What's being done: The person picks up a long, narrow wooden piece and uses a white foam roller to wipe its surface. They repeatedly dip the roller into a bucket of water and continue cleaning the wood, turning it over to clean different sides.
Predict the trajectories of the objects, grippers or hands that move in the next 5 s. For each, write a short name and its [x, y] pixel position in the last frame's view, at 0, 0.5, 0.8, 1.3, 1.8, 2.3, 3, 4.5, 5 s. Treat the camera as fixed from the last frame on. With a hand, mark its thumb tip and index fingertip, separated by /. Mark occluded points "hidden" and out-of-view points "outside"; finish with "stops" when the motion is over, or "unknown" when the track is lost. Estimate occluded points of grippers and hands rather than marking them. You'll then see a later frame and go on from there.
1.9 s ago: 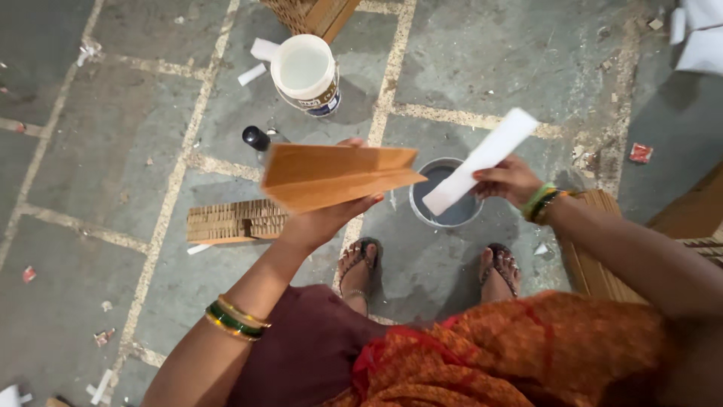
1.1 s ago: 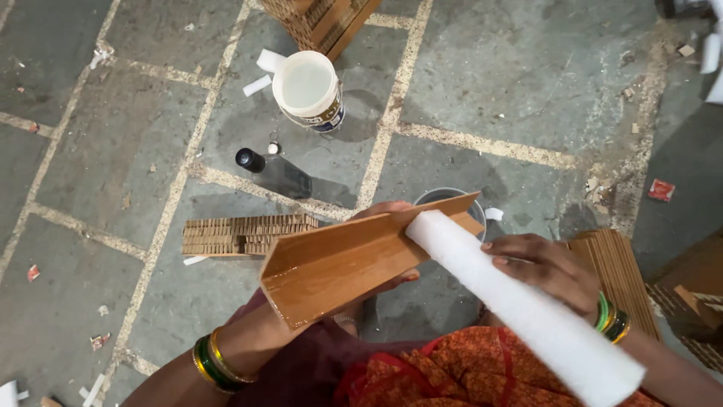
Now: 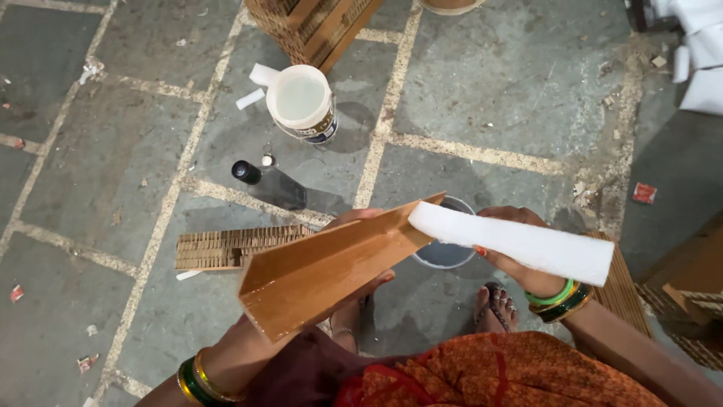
long brown L-shaped board: [339, 262] [346, 258] [344, 258] [329, 245] [325, 230] [329, 259] [320, 236] [344, 272] [343, 288]
long white foam strip: [508, 242] [486, 300] [463, 293] [481, 261] [488, 244] [522, 212] [502, 249] [477, 260] [479, 254]
left hand: [390, 273]/[375, 210] [375, 261]/[374, 214] [385, 269]/[370, 215] [379, 268]/[364, 209] [360, 259]/[340, 204] [376, 267]/[359, 206] [358, 257]/[337, 203] [385, 282]/[381, 225] [388, 293]/[385, 237]
right hand: [483, 248]/[492, 227] [463, 299]/[452, 263] [454, 299]/[440, 250] [469, 278]/[464, 229] [485, 247]/[482, 222] [496, 227]/[505, 209] [494, 251]/[492, 218] [472, 265]/[469, 235] [474, 256]/[471, 230]

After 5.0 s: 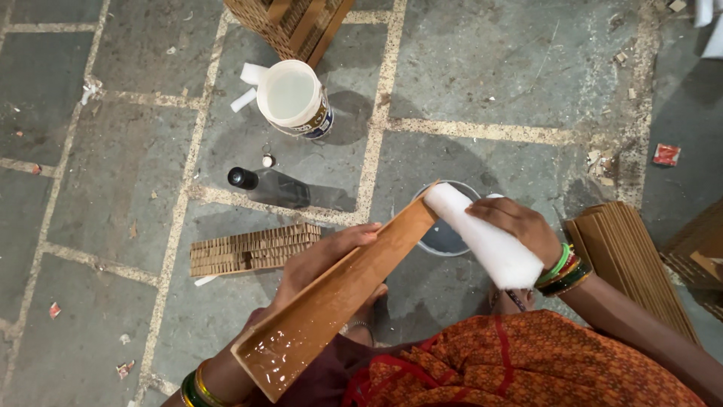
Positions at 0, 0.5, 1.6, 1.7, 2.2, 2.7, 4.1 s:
long brown L-shaped board: [336, 293] [329, 275] [336, 273] [340, 272] [380, 290] [391, 270] [372, 257]
long white foam strip: [483, 235] [457, 216] [487, 187] [499, 184] [503, 187] [542, 197] [509, 302]
left hand: [384, 291]/[372, 237] [342, 273]/[355, 222] [332, 265]/[360, 228] [336, 269]/[360, 231] [402, 294]/[413, 230] [423, 275]/[428, 214] [375, 251]/[392, 199]
right hand: [479, 238]/[472, 211] [460, 225]/[457, 203] [488, 196]/[479, 194] [500, 194]/[488, 184] [481, 223]/[478, 186] [504, 233]/[488, 187] [490, 298]/[480, 258]

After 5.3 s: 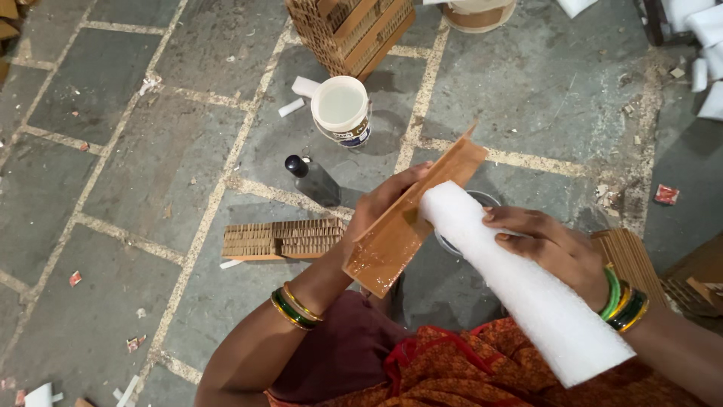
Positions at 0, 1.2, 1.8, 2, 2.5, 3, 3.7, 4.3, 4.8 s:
long brown L-shaped board: [409, 220] [429, 222] [412, 236] [414, 232] [397, 240] [402, 242] [399, 237] [387, 205] [395, 223]
long white foam strip: [517, 279] [507, 319] [529, 258] [540, 240] [547, 211] [564, 204] [614, 179] [599, 195] [630, 190]
left hand: [422, 232]/[426, 171] [442, 239]/[445, 185] [435, 247]/[436, 188] [440, 250]/[439, 188] [426, 251]/[413, 198] [431, 259]/[413, 207] [409, 254]/[405, 195] [417, 229]/[385, 177] [423, 245]/[409, 198]
right hand: [501, 271]/[498, 236] [489, 310]/[491, 283] [529, 265]/[516, 223] [539, 241]/[529, 205] [561, 190]/[540, 178] [570, 196]/[561, 183] [582, 172]/[609, 148] [583, 166]/[597, 154] [581, 183]/[605, 162]

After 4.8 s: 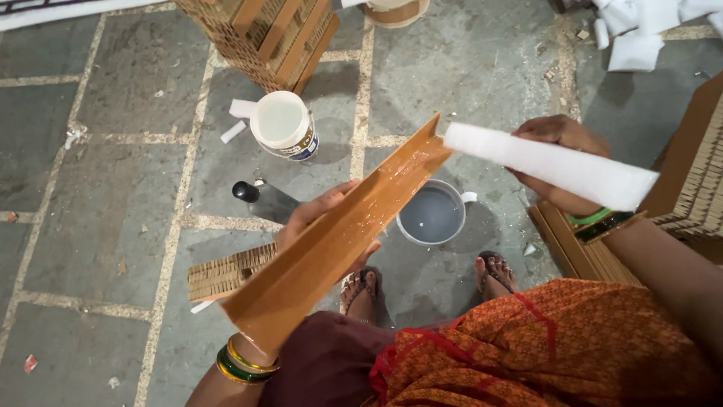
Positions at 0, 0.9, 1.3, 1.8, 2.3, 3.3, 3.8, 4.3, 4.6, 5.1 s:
long brown L-shaped board: [339, 235] [383, 267] [376, 267] [380, 271] [385, 274] [352, 212] [346, 233] [354, 236] [356, 236] [359, 242]
long white foam strip: [548, 163] [509, 114] [487, 132] [492, 173] [517, 102] [578, 147] [479, 276] [511, 239] [469, 281] [516, 229]
left hand: [371, 251]/[347, 209] [403, 281]/[410, 226] [399, 272]/[401, 218] [408, 263]/[409, 217] [413, 283]/[405, 227] [387, 233]/[366, 185] [389, 252]/[366, 191] [395, 260]/[374, 198] [375, 247]/[373, 194] [390, 258]/[381, 196]
right hand: [507, 163]/[522, 141] [491, 143]/[487, 129] [464, 184]/[466, 161] [442, 207]/[452, 166] [474, 150]/[511, 110] [512, 159]/[523, 135] [452, 253]/[445, 223] [475, 246]/[466, 217] [442, 256]/[440, 229] [469, 216]/[464, 198]

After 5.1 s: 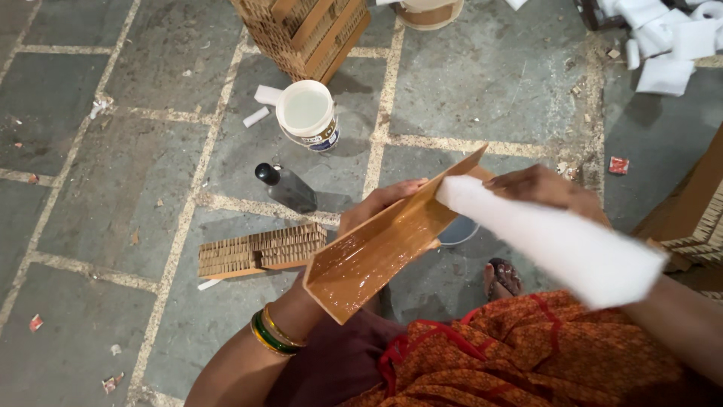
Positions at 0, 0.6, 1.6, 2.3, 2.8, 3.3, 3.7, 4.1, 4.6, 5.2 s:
long brown L-shaped board: [390, 234] [398, 240] [391, 239] [420, 249] [405, 245] [398, 222] [384, 224] [395, 229] [408, 234] [422, 219]
long white foam strip: [542, 237] [491, 283] [489, 261] [518, 221] [496, 244] [532, 297] [506, 318] [517, 311] [516, 141] [508, 162]
left hand: [419, 253]/[416, 191] [408, 235]/[416, 192] [402, 238]/[411, 194] [430, 239]/[428, 193] [422, 239]/[422, 191] [446, 249]/[435, 191] [450, 267]/[456, 208] [438, 211]/[455, 185] [411, 191]/[424, 177] [421, 215]/[425, 174]
right hand: [495, 221]/[492, 203] [467, 260]/[464, 229] [467, 240]/[466, 214] [487, 218]/[479, 199] [466, 225]/[470, 202] [474, 269]/[480, 241] [475, 285]/[479, 270] [489, 286]/[484, 265] [475, 202]/[481, 164] [478, 224]/[479, 179]

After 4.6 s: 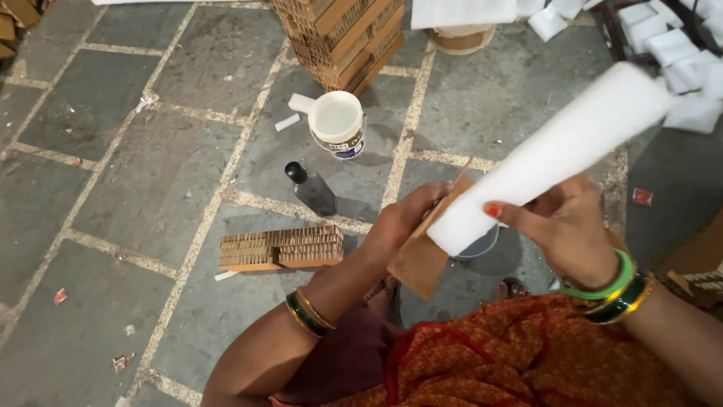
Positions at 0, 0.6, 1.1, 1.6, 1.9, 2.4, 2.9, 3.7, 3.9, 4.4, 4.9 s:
long brown L-shaped board: [427, 241] [444, 227] [433, 257] [435, 261] [437, 269] [452, 274] [450, 270] [449, 286] [458, 283] [463, 290] [461, 291]
long white foam strip: [542, 156] [533, 174] [562, 174] [566, 166] [577, 138] [590, 127] [607, 118] [566, 136] [579, 126] [570, 143] [585, 189]
left hand: [434, 200]/[448, 188] [442, 223]/[451, 183] [447, 206]/[463, 194] [459, 261]/[465, 207] [457, 264]/[466, 216] [442, 302]/[471, 239] [448, 299]/[470, 231] [456, 286]/[461, 251] [459, 293]/[463, 259] [461, 285]/[482, 251] [466, 282]/[474, 254]
right hand: [498, 211]/[507, 175] [501, 231]/[504, 189] [497, 245]/[496, 206] [503, 212]/[512, 189] [523, 186]/[536, 158] [540, 172]/[565, 142] [559, 155]/[592, 126] [520, 179]/[565, 136] [534, 169]/[583, 126] [534, 181]/[548, 150] [525, 204]/[539, 185]

